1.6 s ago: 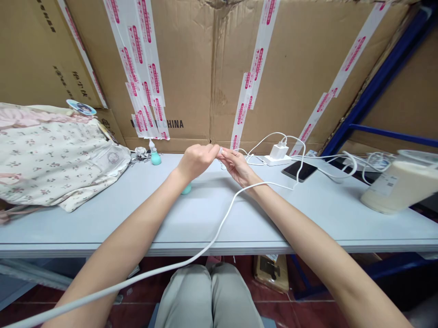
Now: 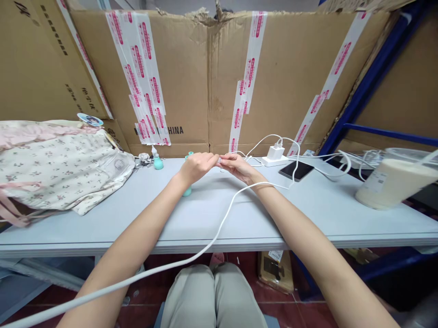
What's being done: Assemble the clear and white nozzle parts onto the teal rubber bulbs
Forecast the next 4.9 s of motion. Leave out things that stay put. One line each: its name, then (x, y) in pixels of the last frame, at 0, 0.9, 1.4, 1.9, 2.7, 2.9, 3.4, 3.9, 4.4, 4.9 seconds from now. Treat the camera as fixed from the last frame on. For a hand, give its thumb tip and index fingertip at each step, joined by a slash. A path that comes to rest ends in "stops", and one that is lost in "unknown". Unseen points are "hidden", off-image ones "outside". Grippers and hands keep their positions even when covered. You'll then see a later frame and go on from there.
white nozzle cap: (219, 161) (217, 154) (223, 153) (229, 161) (236, 172) (237, 175) (237, 175) (237, 175) (237, 175) hidden
clear nozzle chamber: hidden hidden hidden (196, 175) (196, 175) (196, 175) (196, 175) (199, 164) (201, 159) (201, 154)
left hand: (219, 162)/(213, 161) (219, 156)/(214, 154) (213, 162)/(212, 154) (198, 174)/(197, 170) (196, 178)/(196, 173) (195, 179)/(196, 173) (195, 178)/(197, 174) (201, 168)/(201, 164) (201, 162)/(202, 157) (204, 159)/(201, 152)
right hand: (221, 162)/(221, 159) (220, 153)/(218, 151) (225, 151)/(225, 153) (240, 172)/(239, 170) (212, 170)/(210, 168) (207, 170)/(206, 170) (207, 167)/(207, 170) (208, 168)/(207, 171) (209, 162)/(206, 161) (206, 152)/(203, 149)

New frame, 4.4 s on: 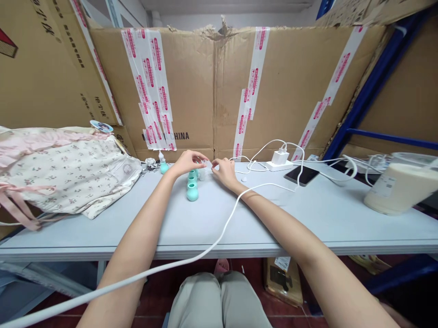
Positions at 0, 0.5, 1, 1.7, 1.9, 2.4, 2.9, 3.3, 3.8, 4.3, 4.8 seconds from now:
left hand: (208, 166)/(208, 162) (212, 163)/(208, 157) (212, 163)/(210, 154) (213, 162)/(211, 150) (213, 162)/(212, 150) (214, 156)/(211, 151) (213, 155)/(211, 152) (214, 158)/(212, 156) stops
right hand: (215, 167)/(212, 165) (213, 157)/(210, 154) (212, 156)/(211, 156) (212, 157)/(209, 155) (213, 155)/(211, 155) (211, 158)/(210, 157) (211, 160)/(209, 155) (210, 161)/(209, 159) (210, 161)/(211, 151) stops

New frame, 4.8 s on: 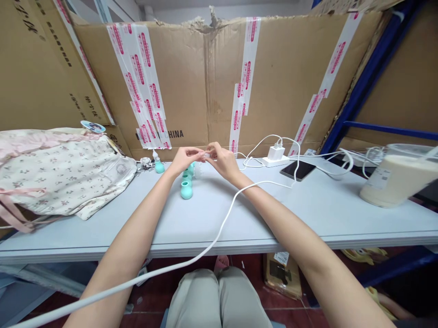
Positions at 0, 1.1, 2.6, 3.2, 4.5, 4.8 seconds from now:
clear nozzle chamber: (206, 155) (208, 152) (208, 154) (212, 155) (221, 154) (221, 154)
left hand: (207, 154)/(206, 154) (211, 151)/(208, 151) (213, 158)/(209, 154) (214, 155)/(213, 154) (182, 187)/(188, 176) (189, 191)/(190, 183)
right hand: (204, 158)/(206, 150) (208, 152)/(212, 144) (215, 154)/(219, 151) (216, 154)/(219, 152) (224, 146)/(222, 145) (224, 147)/(222, 146)

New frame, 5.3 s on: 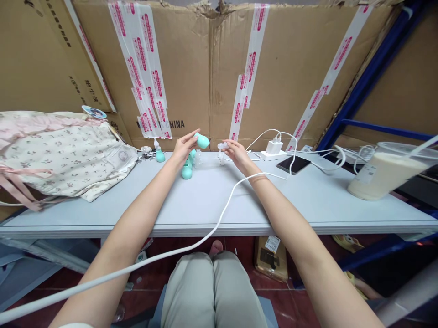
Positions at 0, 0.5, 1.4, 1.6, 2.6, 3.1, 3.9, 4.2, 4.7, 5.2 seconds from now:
teal rubber bulb: (203, 141) (201, 137) (209, 148) (209, 148) (210, 148) (210, 152) (211, 160) (212, 165) (212, 160) (189, 144)
white nozzle cap: (225, 146) (219, 141) (219, 147) (218, 147) (218, 145) (212, 144) (202, 144) (199, 151) (200, 146) (180, 125)
clear nozzle chamber: (221, 146) (215, 140) (215, 147) (215, 148) (215, 147) (211, 148) (205, 149) (203, 156) (203, 151) (183, 130)
left hand: (199, 136)/(200, 130) (210, 136)/(208, 132) (215, 150)/(210, 152) stops
right hand: (224, 142)/(224, 142) (216, 138)/(218, 140) (213, 146)/(214, 147) (213, 147)/(214, 150) (215, 147)/(215, 149) (217, 134)/(219, 124) (208, 164)/(207, 161) (209, 169)/(207, 167) (208, 163)/(207, 161) (209, 149)/(208, 139)

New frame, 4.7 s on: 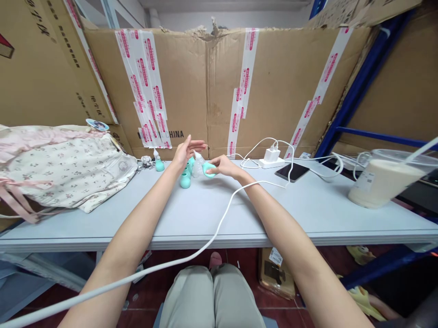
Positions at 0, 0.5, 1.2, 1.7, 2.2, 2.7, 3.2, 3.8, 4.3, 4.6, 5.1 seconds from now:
teal rubber bulb: (209, 169) (187, 154) (156, 170) stops
white nozzle cap: (197, 156) (178, 136) (149, 156) stops
clear nozzle chamber: (201, 160) (180, 141) (151, 160) stops
white nozzle cap: hidden hidden hidden (222, 163) (219, 163) (205, 152) (187, 149) (203, 157) (208, 160) (210, 159) (213, 158)
left hand: (191, 134)/(203, 143) (184, 140)/(181, 130) (158, 158)/(150, 151) (160, 161)/(154, 154) (164, 144)/(158, 135) (207, 155)/(206, 150) (190, 151)/(190, 146) (206, 160)/(205, 157) (212, 161)/(210, 159) (212, 160)/(211, 159) (214, 159)/(215, 157)
right hand: (205, 172)/(205, 170) (206, 159)/(205, 149) (210, 164)/(206, 163) (221, 164)/(220, 162) (217, 160)/(217, 161) (212, 156)/(211, 153) (215, 161)/(214, 162) (207, 155)/(209, 156) (210, 158)/(212, 159) (211, 159)/(212, 156) (214, 159)/(213, 158)

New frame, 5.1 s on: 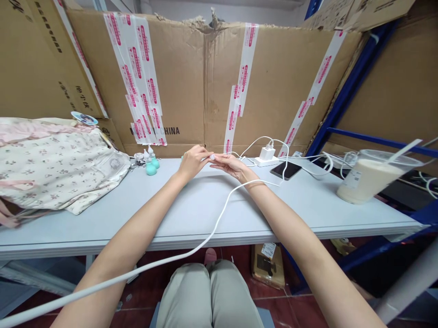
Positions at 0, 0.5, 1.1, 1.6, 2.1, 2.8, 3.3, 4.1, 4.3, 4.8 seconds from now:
white nozzle cap: (212, 157) (213, 158) (216, 151) (226, 163) (234, 172) hidden hidden hidden hidden hidden
clear nozzle chamber: (193, 171) (193, 171) (193, 171) (193, 171) (191, 168) (199, 154) (207, 154) (209, 154) (209, 156) (207, 152)
left hand: (213, 157)/(214, 155) (214, 157)/(215, 157) (212, 156)/(210, 146) (197, 167)/(194, 162) (194, 170)/(192, 167) (201, 156)/(200, 148) (209, 158)/(209, 153) (211, 155)/(211, 153) (212, 154)/(210, 153) (208, 149)/(203, 144)
right hand: (212, 157)/(211, 156) (213, 157)/(213, 156) (219, 151)/(217, 152) (234, 172)/(235, 169) (200, 171)/(200, 168) (209, 152)/(208, 152) (210, 151)/(207, 152) (210, 152)/(208, 154) (209, 154)/(208, 154) (211, 156)/(210, 151)

